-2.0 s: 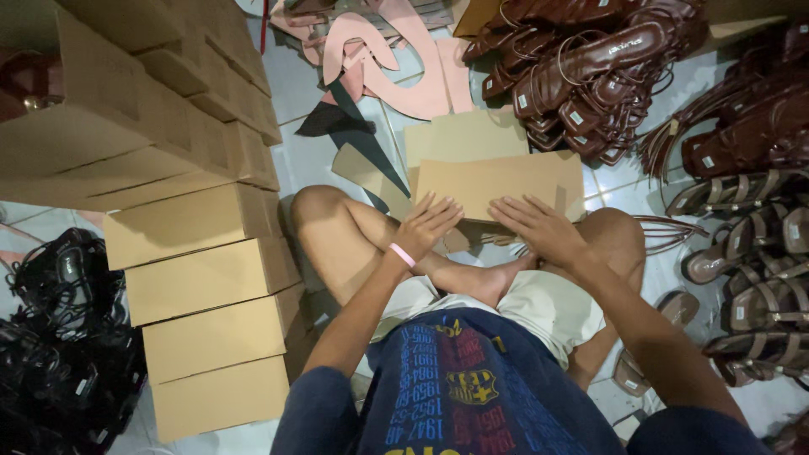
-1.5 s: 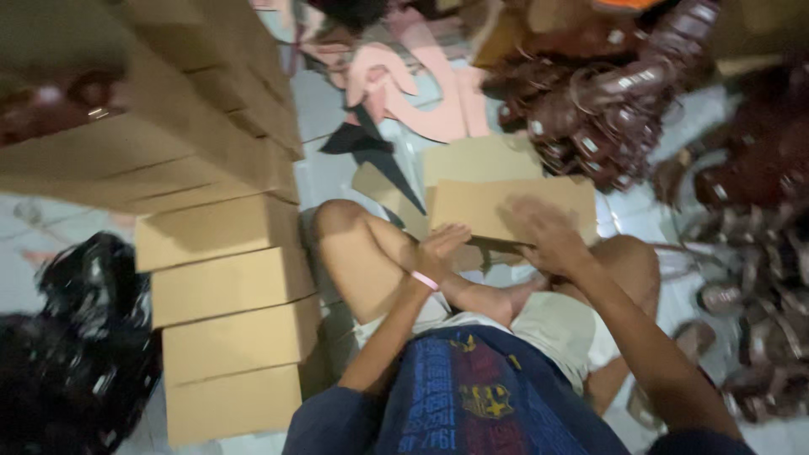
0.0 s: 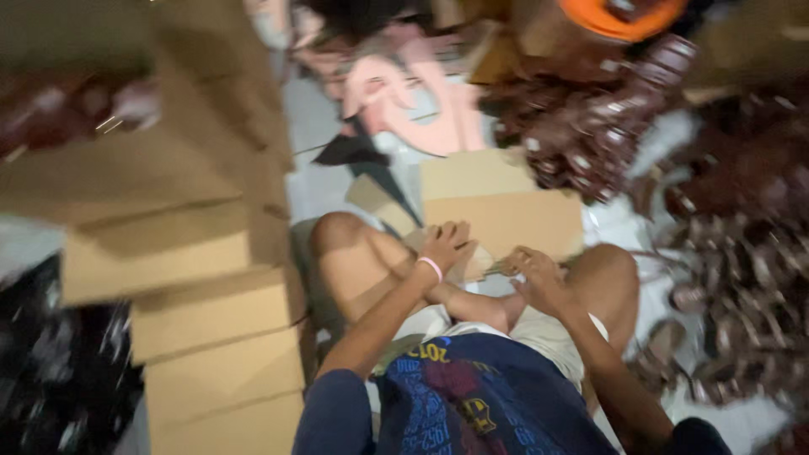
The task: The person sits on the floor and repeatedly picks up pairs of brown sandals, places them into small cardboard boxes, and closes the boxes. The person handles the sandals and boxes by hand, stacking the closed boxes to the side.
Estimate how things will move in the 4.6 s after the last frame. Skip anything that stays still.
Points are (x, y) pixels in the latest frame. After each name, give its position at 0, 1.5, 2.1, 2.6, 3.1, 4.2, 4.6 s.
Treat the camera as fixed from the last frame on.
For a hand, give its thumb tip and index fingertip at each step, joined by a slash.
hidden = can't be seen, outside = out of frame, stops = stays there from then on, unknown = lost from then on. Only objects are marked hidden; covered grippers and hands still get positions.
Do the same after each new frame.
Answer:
small cardboard shoe box: (499, 225) (532, 231) (607, 244) (575, 252) (533, 236) stops
left hand: (460, 251)/(477, 239) (464, 280)/(509, 287) (500, 336)/(563, 321) (521, 337)/(541, 274) (475, 243)/(479, 215) (487, 241)/(484, 205) (486, 244)/(490, 214)
right hand: (506, 277)/(505, 250) (546, 300)/(546, 264) (553, 303)/(556, 288) (596, 302)/(599, 292) (529, 260)/(542, 245) (588, 258)/(595, 245) (563, 272)/(563, 246)

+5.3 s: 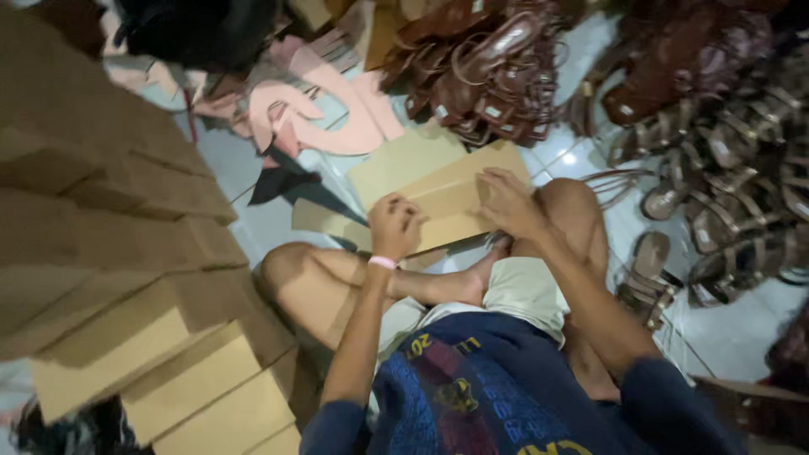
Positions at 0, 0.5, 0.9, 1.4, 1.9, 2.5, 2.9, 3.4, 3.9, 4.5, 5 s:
tan studded strappy sandal: hidden outside outside outside outside (618, 242) (465, 218) (448, 217) (446, 207) (437, 207) (426, 210)
tan studded strappy sandal: hidden outside outside outside outside (660, 270) (553, 190) (607, 194) (594, 213) (579, 219) (504, 222)
left hand: (418, 218)/(410, 208) (357, 191)/(358, 186) (505, 260)/(514, 252) (639, 364)/(650, 350) (632, 345)/(639, 336) (537, 260)/(528, 227) (416, 235)/(401, 221) (389, 251)/(393, 241) (392, 218)/(394, 204) (421, 233)/(418, 203) (443, 267)/(446, 225)
right hand: (481, 210)/(485, 180) (495, 231)/(480, 216) (597, 235)/(630, 225) (765, 264)/(753, 265) outside (581, 294)/(588, 259) (558, 200)/(546, 190) (571, 239)/(579, 206) (567, 243)/(570, 218) (569, 227)/(553, 229) (562, 220)/(533, 198)

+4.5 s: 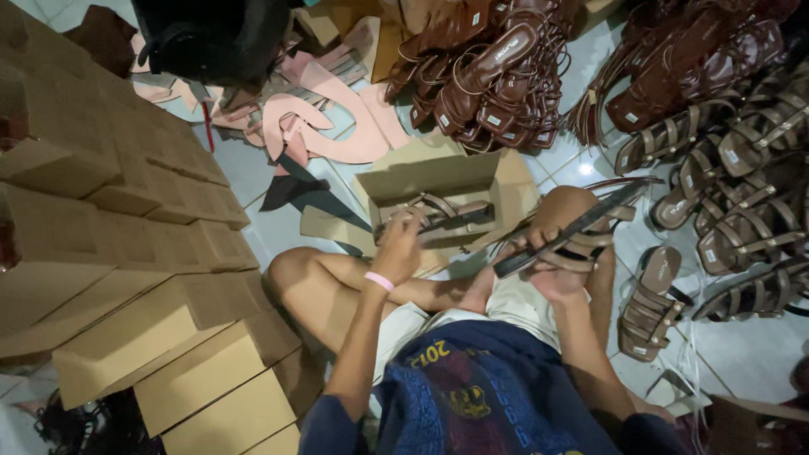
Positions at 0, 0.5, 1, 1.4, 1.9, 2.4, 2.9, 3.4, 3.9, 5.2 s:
small cardboard shoe box: (436, 206) (436, 206) (436, 206) (436, 206) (436, 206) (436, 206) (436, 206) (436, 206) (436, 206) (409, 222)
tan studded strappy sandal: (436, 217) (423, 221) (438, 213) (446, 212) (447, 216) (419, 235) (419, 235) hidden hidden hidden
tan studded strappy sandal: (575, 231) (498, 233) (516, 195) (495, 188) (494, 192) (429, 210) (431, 209) (423, 216) (426, 216) (413, 229)
left hand: (421, 243)/(418, 214) (439, 277)/(443, 236) (408, 224)/(402, 194) (413, 230)/(419, 189) (410, 218)/(417, 194) (383, 235)/(381, 197) (382, 235)/(382, 202) (372, 242)/(389, 217) (373, 245)/(386, 216) (384, 262)/(369, 222)
right hand: (566, 239)/(551, 240) (555, 233)/(527, 210) (575, 188)/(555, 184) (553, 198)/(540, 195) (554, 195)/(542, 189) (481, 190)/(484, 177) (474, 226)/(464, 187) (478, 208)/(458, 198) (474, 219)/(464, 200) (459, 235)/(453, 204)

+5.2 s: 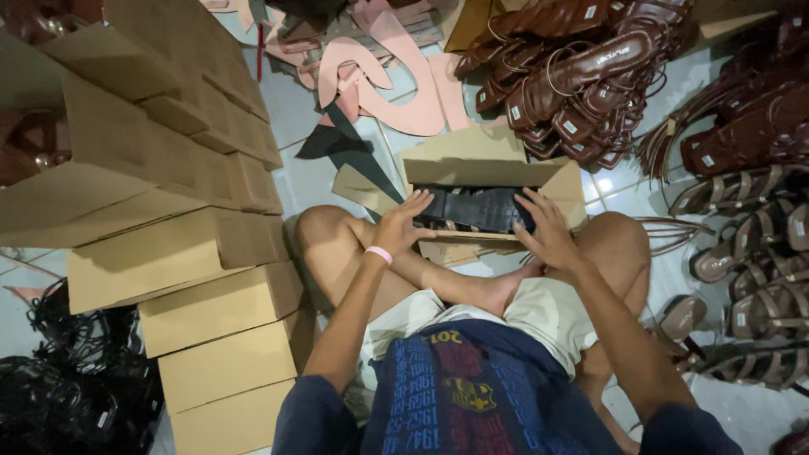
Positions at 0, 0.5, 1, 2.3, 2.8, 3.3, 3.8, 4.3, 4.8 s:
small cardboard shoe box: (470, 202) (475, 199) (471, 202) (474, 195) (478, 197) (451, 198) (188, 307) (178, 261) (191, 303)
left hand: (434, 235)/(430, 191) (440, 230)/(422, 184) (430, 225)/(429, 196) (420, 219)/(429, 204) (442, 234)/(454, 215) (454, 214)/(465, 174) (165, 330)/(148, 291) (258, 275)/(249, 242) (447, 227)/(470, 223)
right hand: (517, 229)/(520, 196) (456, 174)/(451, 127) (489, 234)/(458, 207) (515, 234)/(493, 217) (514, 237)/(497, 223) (502, 251)/(506, 235) (498, 239)/(501, 232) (500, 256)/(499, 247) (497, 270)/(494, 257)

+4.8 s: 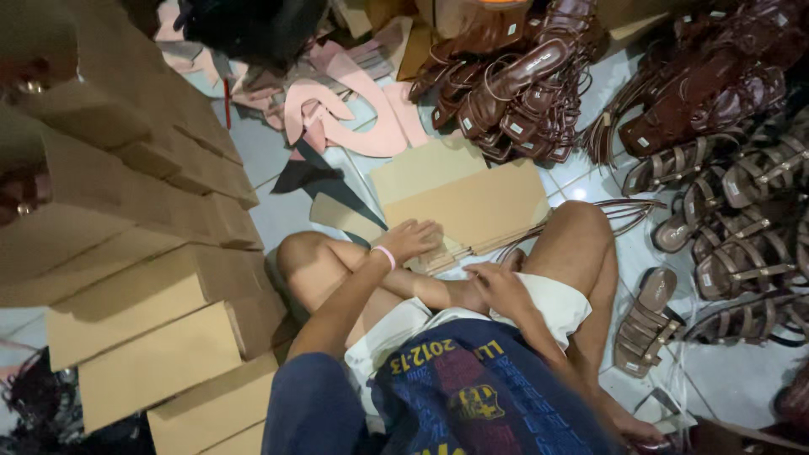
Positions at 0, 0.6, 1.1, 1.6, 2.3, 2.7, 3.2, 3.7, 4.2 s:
small cardboard shoe box: (461, 209) (458, 220) (464, 233) (468, 228) (472, 236) (451, 238) (490, 226) stops
tan studded strappy sandal: (736, 322) (736, 322) (736, 322) (736, 322) (736, 322) (736, 322) (736, 322) (708, 322) (620, 283)
tan studded strappy sandal: (781, 313) (781, 313) (781, 313) (781, 313) (781, 313) (781, 313) (781, 313) (780, 337) (783, 329)
left hand: (421, 245)/(442, 239) (421, 236)/(390, 205) (433, 241)/(430, 229) (434, 237)/(416, 206) (420, 236)/(408, 225) (360, 214)/(368, 208) (362, 237)/(365, 231) (359, 239)/(353, 236) (474, 278)/(474, 235)
right hand: (472, 278)/(467, 266) (486, 241)/(501, 234) (478, 233)/(483, 219) (505, 236)/(505, 222) (480, 237)/(495, 205) (480, 252)/(491, 229) (630, 267)/(667, 272) (771, 333)/(747, 326) (711, 329)/(706, 309)

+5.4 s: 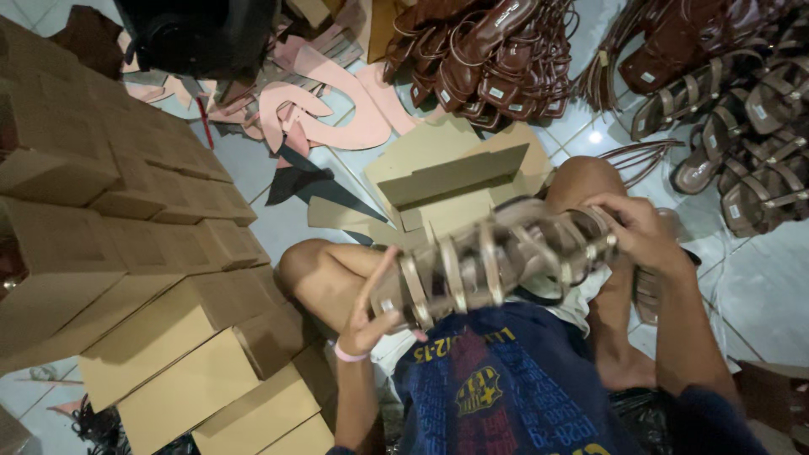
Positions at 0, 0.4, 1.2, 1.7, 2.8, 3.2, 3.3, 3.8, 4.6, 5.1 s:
small cardboard shoe box: (458, 196) (458, 196) (458, 196) (458, 196) (434, 188) (429, 174) (430, 170) (430, 176) (412, 190) (411, 182)
tan studded strappy sandal: (455, 276) (463, 255) (454, 206) (450, 219) hidden hidden hidden hidden hidden hidden
tan studded strappy sandal: (556, 246) (544, 240) (597, 203) (471, 192) (430, 185) (430, 185) (430, 185) (430, 185) (430, 185) hidden
left hand: (398, 309)/(400, 249) (385, 243)/(413, 243) (416, 232)/(406, 194) (416, 224)/(406, 178) (380, 220)/(367, 190) (382, 214)/(367, 177) (385, 212)/(371, 174) (398, 215)/(368, 174) (389, 213)/(348, 177) (401, 217)/(402, 204)
right hand: (594, 218)/(581, 210) (573, 231)/(559, 232) (651, 199)/(633, 199) (541, 204)/(527, 190) (506, 186)/(507, 159) (503, 189)/(494, 149) (499, 186)/(490, 147) (478, 191)/(479, 149) (395, 177)/(373, 157) (453, 208)/(420, 193)

